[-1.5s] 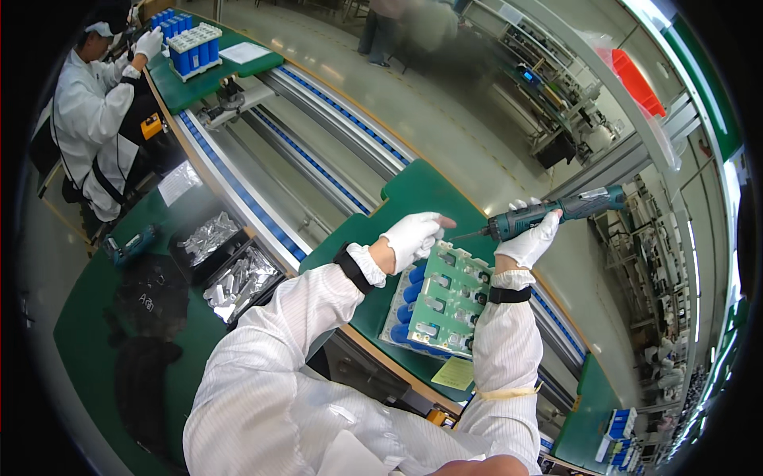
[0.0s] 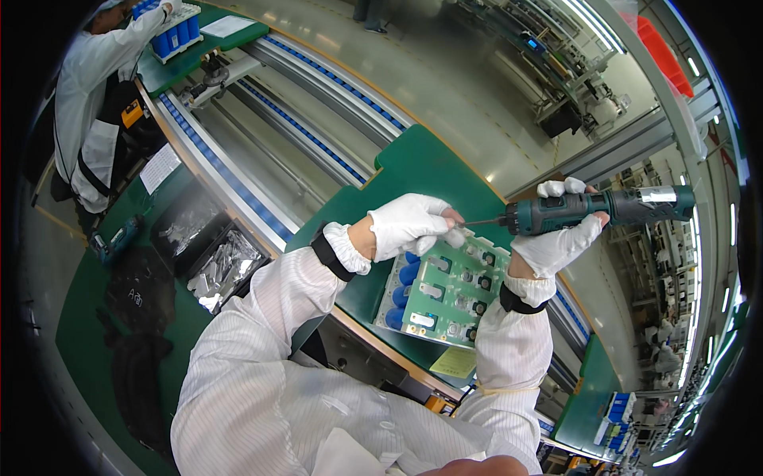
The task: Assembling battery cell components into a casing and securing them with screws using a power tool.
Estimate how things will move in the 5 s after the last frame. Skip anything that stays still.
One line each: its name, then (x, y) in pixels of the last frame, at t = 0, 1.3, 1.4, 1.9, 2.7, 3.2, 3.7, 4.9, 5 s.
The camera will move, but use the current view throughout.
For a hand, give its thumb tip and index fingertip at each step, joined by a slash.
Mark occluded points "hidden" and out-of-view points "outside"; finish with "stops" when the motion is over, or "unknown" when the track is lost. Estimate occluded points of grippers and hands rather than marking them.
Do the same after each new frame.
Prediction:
teal and black cordless screwdriver: (593, 209) (554, 156) (553, 155) (554, 156) (599, 173) (545, 137) (511, 138) (590, 178) (590, 178)
left hand: (452, 225)/(459, 224) (434, 199)/(441, 207) (433, 197)/(442, 201) (444, 203)/(442, 205) (430, 231)/(428, 224) (419, 242)/(423, 241) (400, 238)/(404, 232) (402, 236)/(395, 244) (403, 237)/(395, 248)
right hand: (606, 219)/(586, 185) (535, 201)/(515, 156) (549, 192)/(518, 148) (544, 192)/(516, 149) (593, 213)/(558, 156) (513, 181)/(507, 149) (478, 202)/(478, 151) (589, 229)/(543, 169) (588, 228)/(543, 168)

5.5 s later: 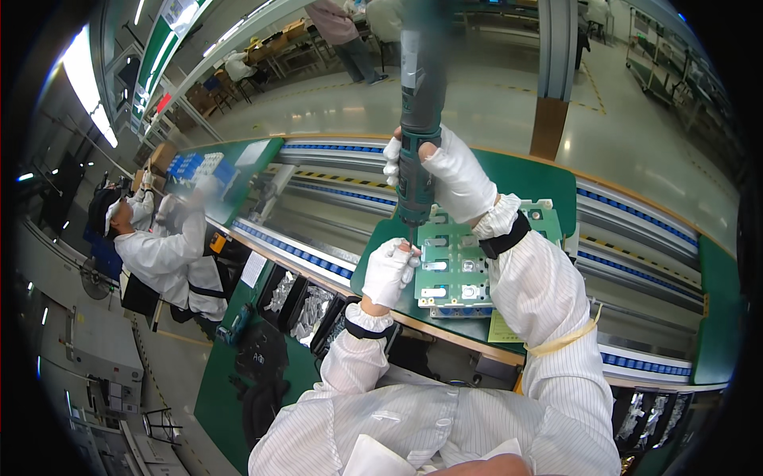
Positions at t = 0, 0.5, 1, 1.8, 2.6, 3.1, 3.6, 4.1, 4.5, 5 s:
teal and black cordless screwdriver: (421, 119) (375, 143) (366, 163) (414, 129) (396, 156) (361, 185) (437, 175) (459, 187) (409, 199) (308, 357)
left hand: (403, 240)/(412, 252) (423, 263)/(420, 264) (396, 249)/(399, 247) (393, 255)/(397, 253) (418, 273)/(421, 277) (417, 291)/(421, 286) (320, 301)/(321, 290) (316, 319)/(315, 313) (348, 330)/(340, 310) (318, 369)/(318, 369)
right hand: (431, 146)/(399, 135) (392, 198)/(379, 180) (395, 228)/(375, 207) (425, 153)/(390, 142) (430, 199)/(375, 194) (404, 255)/(363, 234) (459, 254)/(387, 242) (465, 247)/(411, 223) (390, 248)/(364, 179) (393, 289)/(372, 262)

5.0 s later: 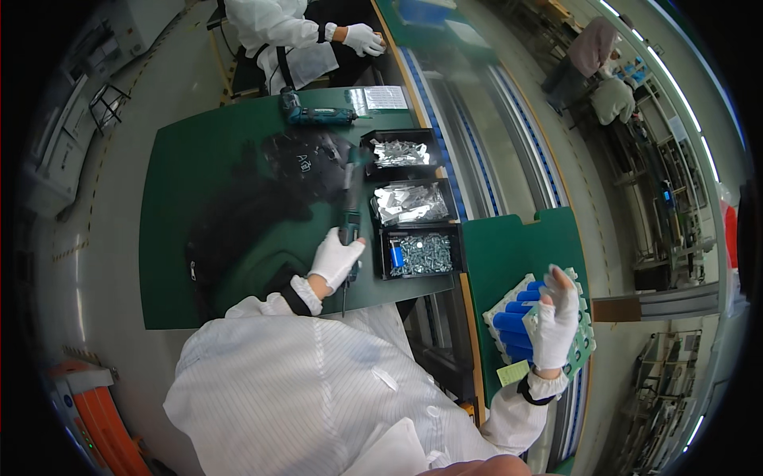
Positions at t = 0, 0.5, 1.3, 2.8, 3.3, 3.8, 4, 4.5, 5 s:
bunch of silver metal strips: hidden hidden hidden hidden hidden (390, 128) (394, 134) (402, 133) (410, 139)
left hand: (360, 242)/(352, 239) (375, 161)/(376, 156) (382, 155)/(378, 150) (383, 152)/(382, 148) (378, 155)/(376, 151) (384, 134)/(382, 125) (393, 130)/(400, 125) (400, 121)/(403, 122) (418, 134)/(418, 135)
right hand: (542, 298)/(555, 271) (541, 314)/(550, 299) (539, 319)/(542, 308) stops

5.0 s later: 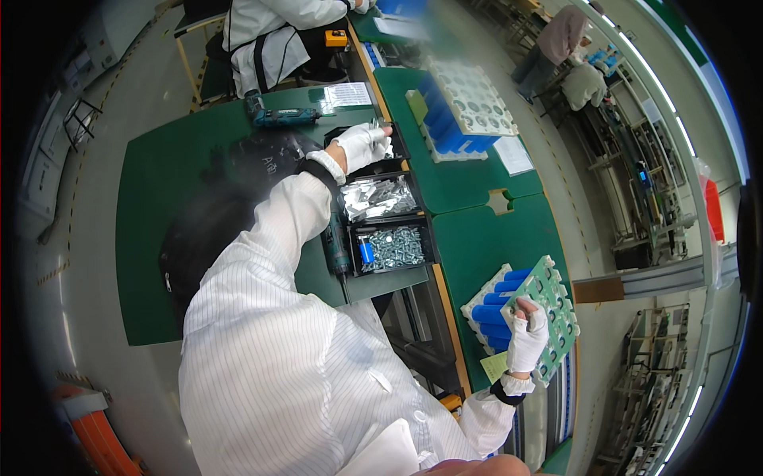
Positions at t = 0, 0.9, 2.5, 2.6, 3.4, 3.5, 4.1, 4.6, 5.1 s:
bunch of silver metal strips: (378, 133) (453, 294) (484, 306) (482, 304) (488, 316) (488, 315) (488, 320) (487, 318) (492, 332)
silver metal strip: hidden (487, 308) (562, 303) (561, 300) hidden hidden hidden hidden hidden
left hand: (385, 128)/(386, 129) (472, 278)/(464, 285) (494, 306)/(495, 306) (494, 307)/(494, 307) (490, 322)/(501, 318) (492, 320)/(499, 321) (496, 329)/(491, 336) (494, 327)/(492, 329) (499, 342)/(494, 341)
right hand: (519, 311)/(521, 302) (498, 317)/(501, 306) (561, 304)/(562, 301) (559, 306)/(560, 301) (553, 311)/(556, 308) (556, 309)/(560, 305) (547, 324)/(548, 323) (542, 324)/(546, 324) (505, 344)/(510, 340)

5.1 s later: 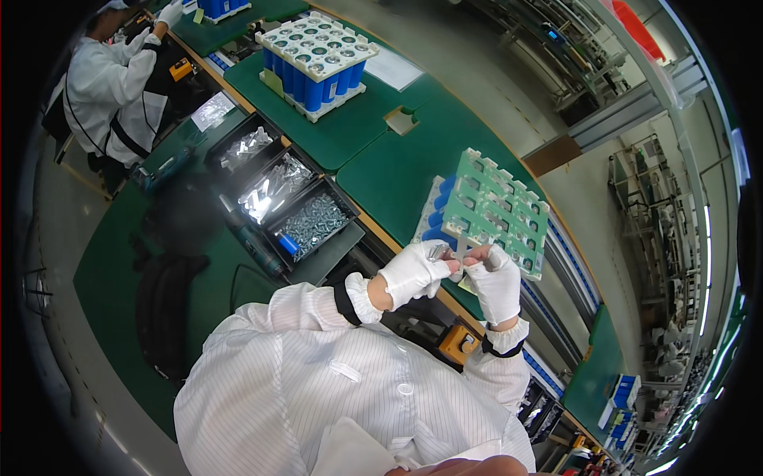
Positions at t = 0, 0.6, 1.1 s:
silver metal strip: (464, 255) (498, 240) hidden
right hand: (467, 260)/(470, 253) (499, 238)/(502, 233) (474, 260)/(478, 254)

